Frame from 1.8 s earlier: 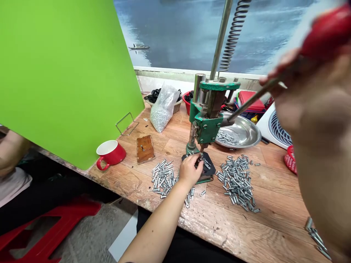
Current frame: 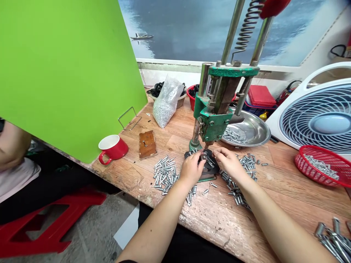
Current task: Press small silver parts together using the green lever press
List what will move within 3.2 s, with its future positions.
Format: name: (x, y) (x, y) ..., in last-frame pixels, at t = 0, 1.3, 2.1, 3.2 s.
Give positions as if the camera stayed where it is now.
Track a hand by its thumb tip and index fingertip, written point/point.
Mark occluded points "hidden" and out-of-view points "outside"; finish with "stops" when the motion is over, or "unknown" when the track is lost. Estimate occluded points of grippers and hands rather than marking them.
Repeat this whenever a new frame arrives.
left hand: (204, 161)/(204, 151) (203, 153)/(203, 151) (206, 155)/(207, 153) (203, 152)/(207, 152)
right hand: (215, 154)/(211, 156) (224, 166)/(221, 160) (205, 158)/(203, 153) (206, 161)/(203, 152)

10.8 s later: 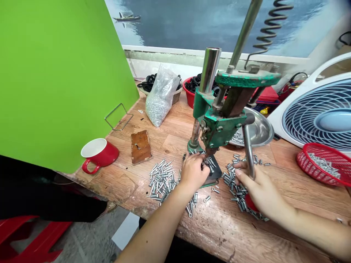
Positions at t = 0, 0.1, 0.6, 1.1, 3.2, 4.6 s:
press lever with red knob: (250, 157) (241, 155) (225, 145) (327, 127) (273, 29) (273, 29)
left hand: (203, 165)/(206, 157) (203, 165)/(206, 157) (203, 164)/(207, 157) (205, 170)/(204, 159) (197, 169)/(198, 161) (198, 162)/(199, 164)
right hand: (236, 169)/(234, 166) (232, 166)/(230, 163) (223, 154)/(221, 150) unknown

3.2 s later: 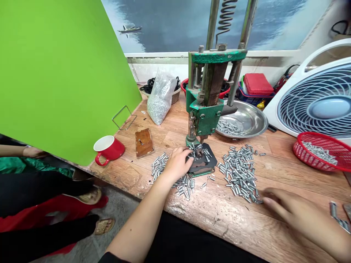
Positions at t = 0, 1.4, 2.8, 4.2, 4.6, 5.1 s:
press lever with red knob: (245, 33) (245, 33) (245, 33) (253, 159) (247, 146) (227, 140)
small silver eyelet pin: hidden (191, 150) (200, 147) hidden hidden hidden
left hand: (192, 158)/(194, 152) (192, 151)/(194, 154) (202, 150)/(203, 147) (204, 154)/(201, 147) stops
right hand: (260, 199)/(257, 191) (199, 158)/(197, 149) (235, 123)/(238, 112) (262, 189)/(252, 160) (228, 154)/(226, 156) (221, 149)/(224, 138)

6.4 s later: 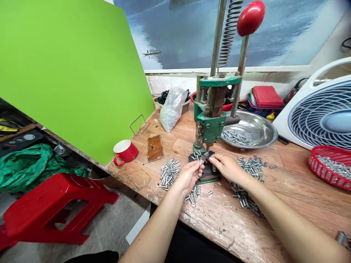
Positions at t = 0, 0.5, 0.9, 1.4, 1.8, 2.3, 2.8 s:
small silver eyelet pin: (200, 162) (201, 163) (189, 168) (190, 169) (192, 160) (200, 155) (205, 154)
left hand: (201, 162)/(204, 163) (202, 166)/(204, 163) (191, 170)/(192, 168) (192, 170)/(193, 169) (193, 163)/(195, 161) (200, 154)/(202, 153) (206, 154)/(206, 151)
right hand: (211, 159)/(212, 165) (287, 223)/(282, 214) (209, 190)/(207, 189) (205, 163)/(205, 156) (208, 162)/(202, 154) (207, 163)/(204, 152) (207, 163)/(205, 151)

